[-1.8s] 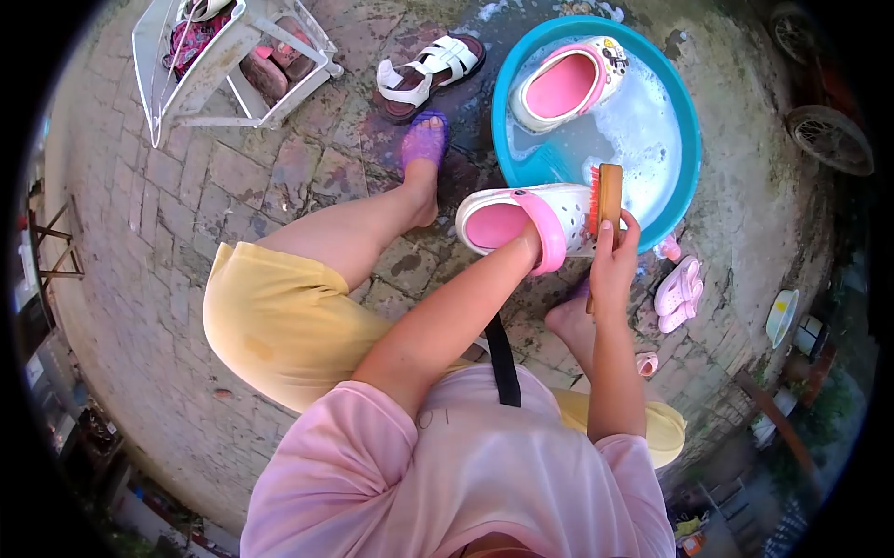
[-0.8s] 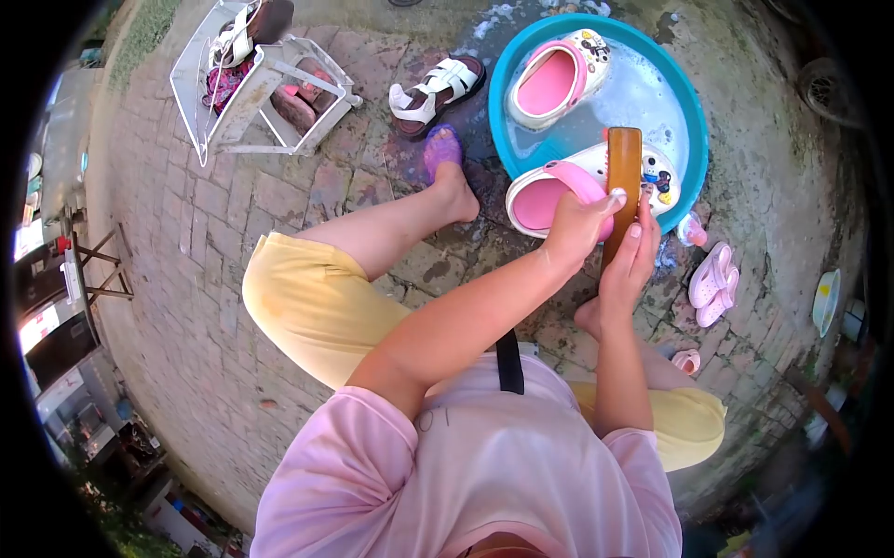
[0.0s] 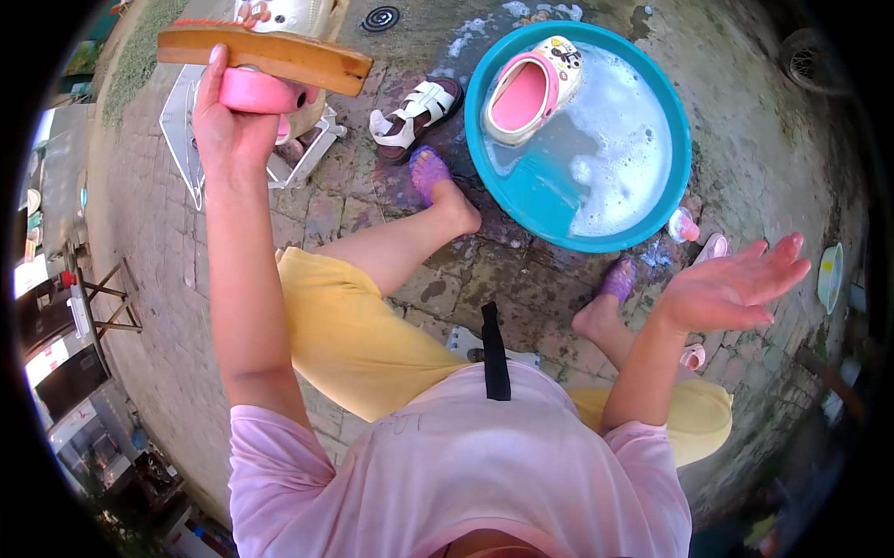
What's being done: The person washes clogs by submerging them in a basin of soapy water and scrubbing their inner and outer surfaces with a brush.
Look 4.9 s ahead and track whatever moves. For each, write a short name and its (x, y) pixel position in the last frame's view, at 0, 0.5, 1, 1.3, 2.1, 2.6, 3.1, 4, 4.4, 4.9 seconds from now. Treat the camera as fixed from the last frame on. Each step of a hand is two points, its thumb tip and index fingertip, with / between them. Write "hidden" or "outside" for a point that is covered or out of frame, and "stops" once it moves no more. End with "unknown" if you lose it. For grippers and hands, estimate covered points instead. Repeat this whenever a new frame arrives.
white clog with pink strap and charms: (279, 56) (278, 73) (277, 89) (325, 75) (580, 207) (560, 210) (561, 203) (552, 169) (515, 155) (527, 158)
wooden scrub brush with red bristles: (265, 57) (265, 60) (264, 64) (314, 62) (627, 206) (614, 252) (626, 226) (579, 184) (535, 163) (539, 175)
right hand: (771, 324)/(803, 254) (532, 216)/(543, 172) (557, 212)/(544, 187) (593, 223)/(535, 189) (607, 249)/(636, 213) (619, 287)/(637, 256) (626, 253)/(631, 225) (594, 243)/(613, 207) (595, 245)/(615, 208) (608, 245)/(630, 210)

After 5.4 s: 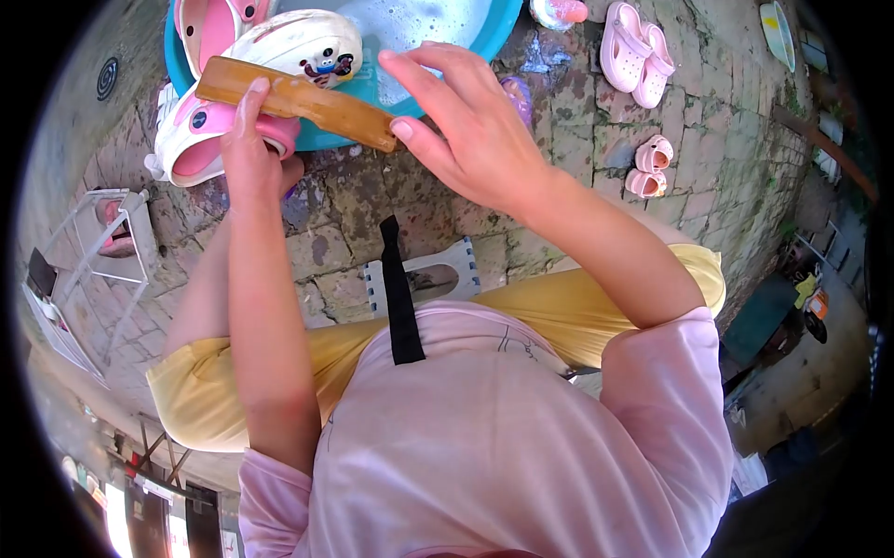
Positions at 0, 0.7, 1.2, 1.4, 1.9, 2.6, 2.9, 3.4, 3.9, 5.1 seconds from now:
white clog with pink strap and charms: (260, 95) (264, 92) (261, 90) (259, 92) (255, 92) (268, 16) (450, 58) (362, 7) (312, 99) (313, 50)
wooden scrub brush with red bristles: (298, 103) (302, 107) (301, 104) (302, 103) (303, 102) (289, 65) (282, 106) (149, 64) outside (369, 12)
left hand: (257, 80)/(271, 78) (262, 88)/(272, 84) (265, 84)/(277, 79) (265, 81)/(276, 79) (265, 83)/(270, 75) (201, 75)/(243, 40) (636, 152)/(607, 92) (549, 53)/(489, 8) (241, 97)/(306, 55) (386, 57)/(382, 41)
right hand: (405, 123)/(393, 62) (491, 192)/(465, 210) (483, 136)/(474, 156) (473, 209)/(478, 179) (619, 67)/(633, 105) (156, 152)/(120, 87) (102, 180)/(77, 136) (103, 143)/(83, 114) outside outside

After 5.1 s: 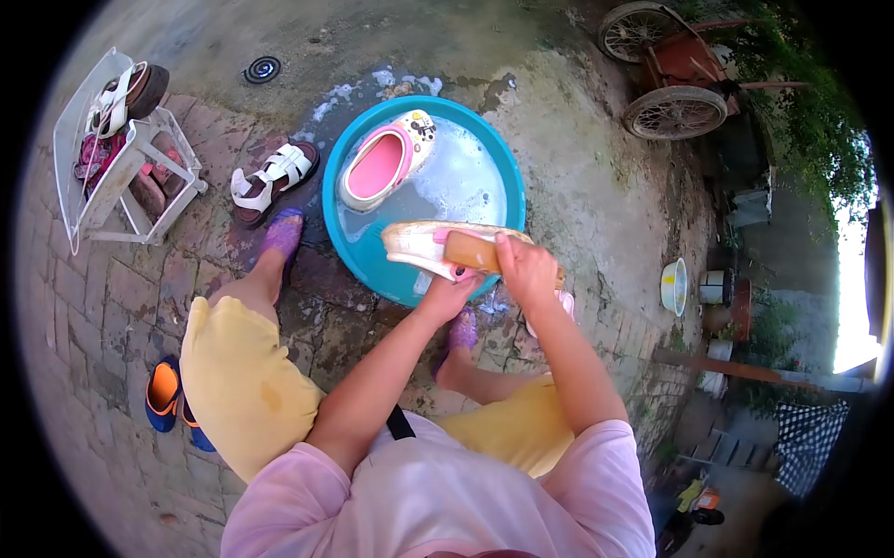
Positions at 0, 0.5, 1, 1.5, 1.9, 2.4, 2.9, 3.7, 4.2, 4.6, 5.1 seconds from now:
white clog with pink strap and charms: (450, 248) (448, 241) (453, 225) (465, 228) (484, 252) (475, 243) (474, 244) (475, 244) (473, 233) (474, 249) (485, 250)
wooden scrub brush with red bristles: (496, 258) (523, 245) (496, 252) (500, 258) (553, 223) (544, 220) (537, 225) (548, 221) (507, 242) (530, 207) (548, 211)
left hand: (478, 273)/(477, 265) (485, 274)/(483, 253) (490, 263)/(487, 238) (479, 260)/(482, 245) (475, 268)/(485, 246) (468, 261)/(481, 230) (470, 261)/(477, 234) (469, 263)/(484, 239) (464, 256)/(475, 227) (460, 258)/(473, 230) (488, 257)/(497, 232)
right hand: (504, 237)/(507, 253) (525, 224)/(525, 244) (505, 226)/(510, 244) (515, 223)/(516, 238) (549, 209)/(549, 229) (538, 214)/(539, 232) (543, 211)/(542, 228) (548, 206)/(549, 227) (527, 211)/(527, 228) (538, 196)/(539, 216) (550, 208)/(551, 221)

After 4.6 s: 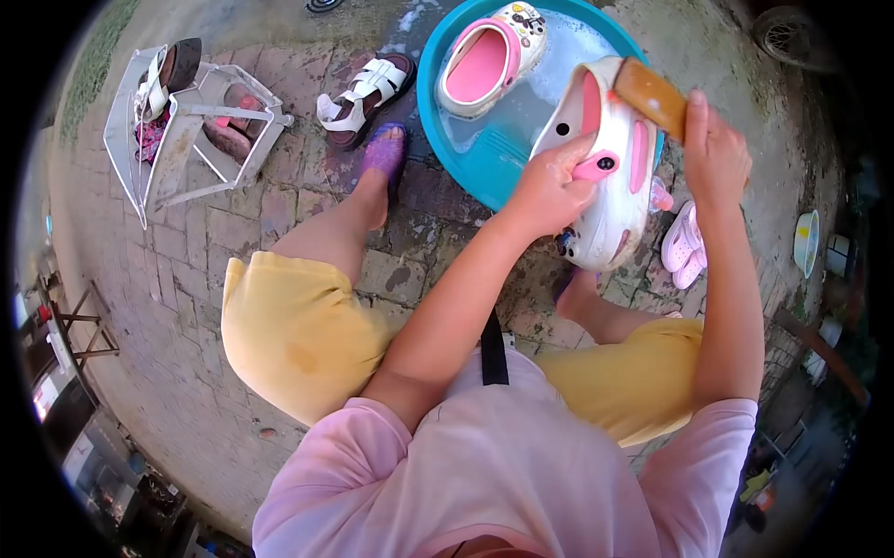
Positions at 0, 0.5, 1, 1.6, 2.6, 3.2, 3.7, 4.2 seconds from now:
white clog with pink strap and charms: (603, 165) (618, 167) (668, 219) (658, 187) (642, 154) (610, 124) (596, 123) (603, 123)
wooden scrub brush with red bristles: (675, 114) (696, 123) (752, 180) (723, 179) (725, 167) (724, 156) (741, 160) (690, 143)
left hand: (585, 175)/(601, 140) (621, 176)/(633, 144) (672, 220)/(690, 186) (665, 195)/(672, 151) (655, 187)/(665, 142) (618, 140)/(604, 110) (629, 149)/(637, 144) (638, 157)/(641, 147)
right hand: (684, 99)/(686, 129) (701, 120)/(699, 137) (747, 174)/(747, 182) (737, 177)/(737, 196) (743, 158)/(734, 184) (748, 134)/(736, 161) (746, 128)/(741, 158) (720, 117)/(711, 148)

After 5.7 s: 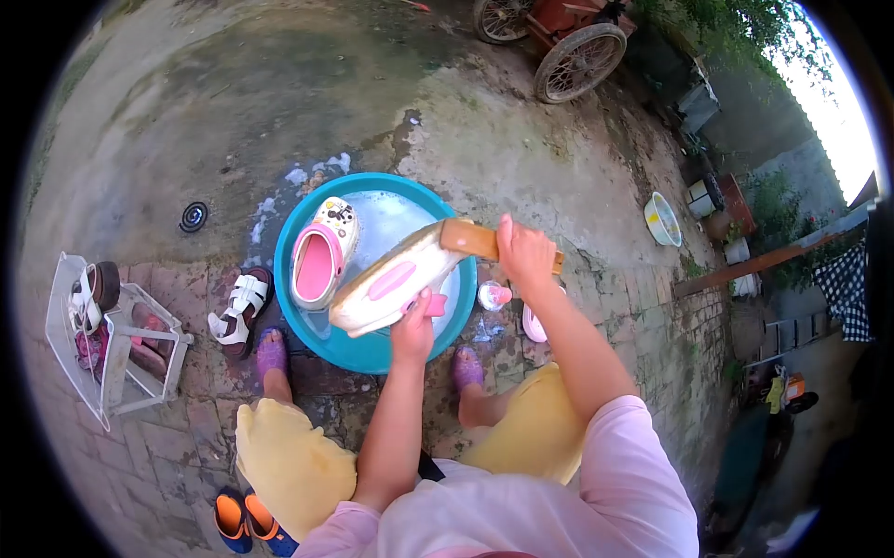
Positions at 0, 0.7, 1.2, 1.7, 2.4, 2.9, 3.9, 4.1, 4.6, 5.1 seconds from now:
white clog with pink strap and charms: (401, 279) (399, 275) (395, 266) (387, 275) (404, 274) (406, 272) (442, 311) (438, 331) (411, 326) (390, 315)
wooden scrub brush with red bristles: (499, 247) (487, 253) (432, 286) (440, 260) (480, 225) (481, 227) (442, 256) (414, 287) (415, 266) (420, 311)
left hand: (430, 295)/(435, 284) (427, 293)/(434, 283) (407, 287)/(409, 264) (405, 288)/(400, 269) (402, 285)/(409, 264) (399, 287)/(408, 267) (402, 322)/(381, 324) (415, 330)/(395, 284) (392, 315)/(364, 288) (382, 306)/(351, 280)
right hand: (506, 220)/(510, 242) (503, 223)/(509, 244) (434, 285)/(429, 244) (451, 259)/(464, 223) (459, 243)/(477, 209) (470, 239)/(487, 210) (454, 295)/(443, 229) (433, 316)/(407, 260) (427, 292)/(414, 247) (423, 328)/(420, 288)

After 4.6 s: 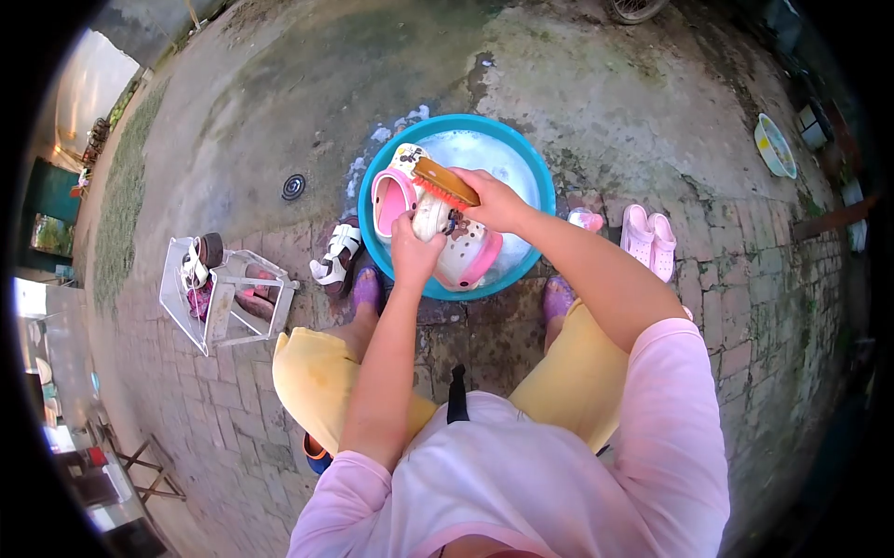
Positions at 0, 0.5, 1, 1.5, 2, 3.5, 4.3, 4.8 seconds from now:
white clog with pink strap and charms: (458, 246) (439, 236) (428, 236) (432, 239) (438, 240) (433, 241) (440, 245) (451, 250)
wooden scrub brush with red bristles: (453, 187) (449, 226) (430, 200) (435, 226) (436, 200) (453, 256) (427, 229) (476, 215)
left hand: (440, 236)/(415, 214) (430, 228)/(401, 208) (431, 228)/(402, 212) (429, 236)/(402, 213) (441, 235)/(411, 214) (425, 238)/(400, 217) (425, 244)/(404, 213) (445, 272)/(423, 213)
right hand: (469, 211)/(449, 170) (451, 241)/(450, 205) (427, 216)/(433, 190) (434, 220)/(441, 192) (432, 222)/(436, 192) (449, 271)/(450, 239) (429, 232)/(433, 202) (467, 201)/(480, 180)

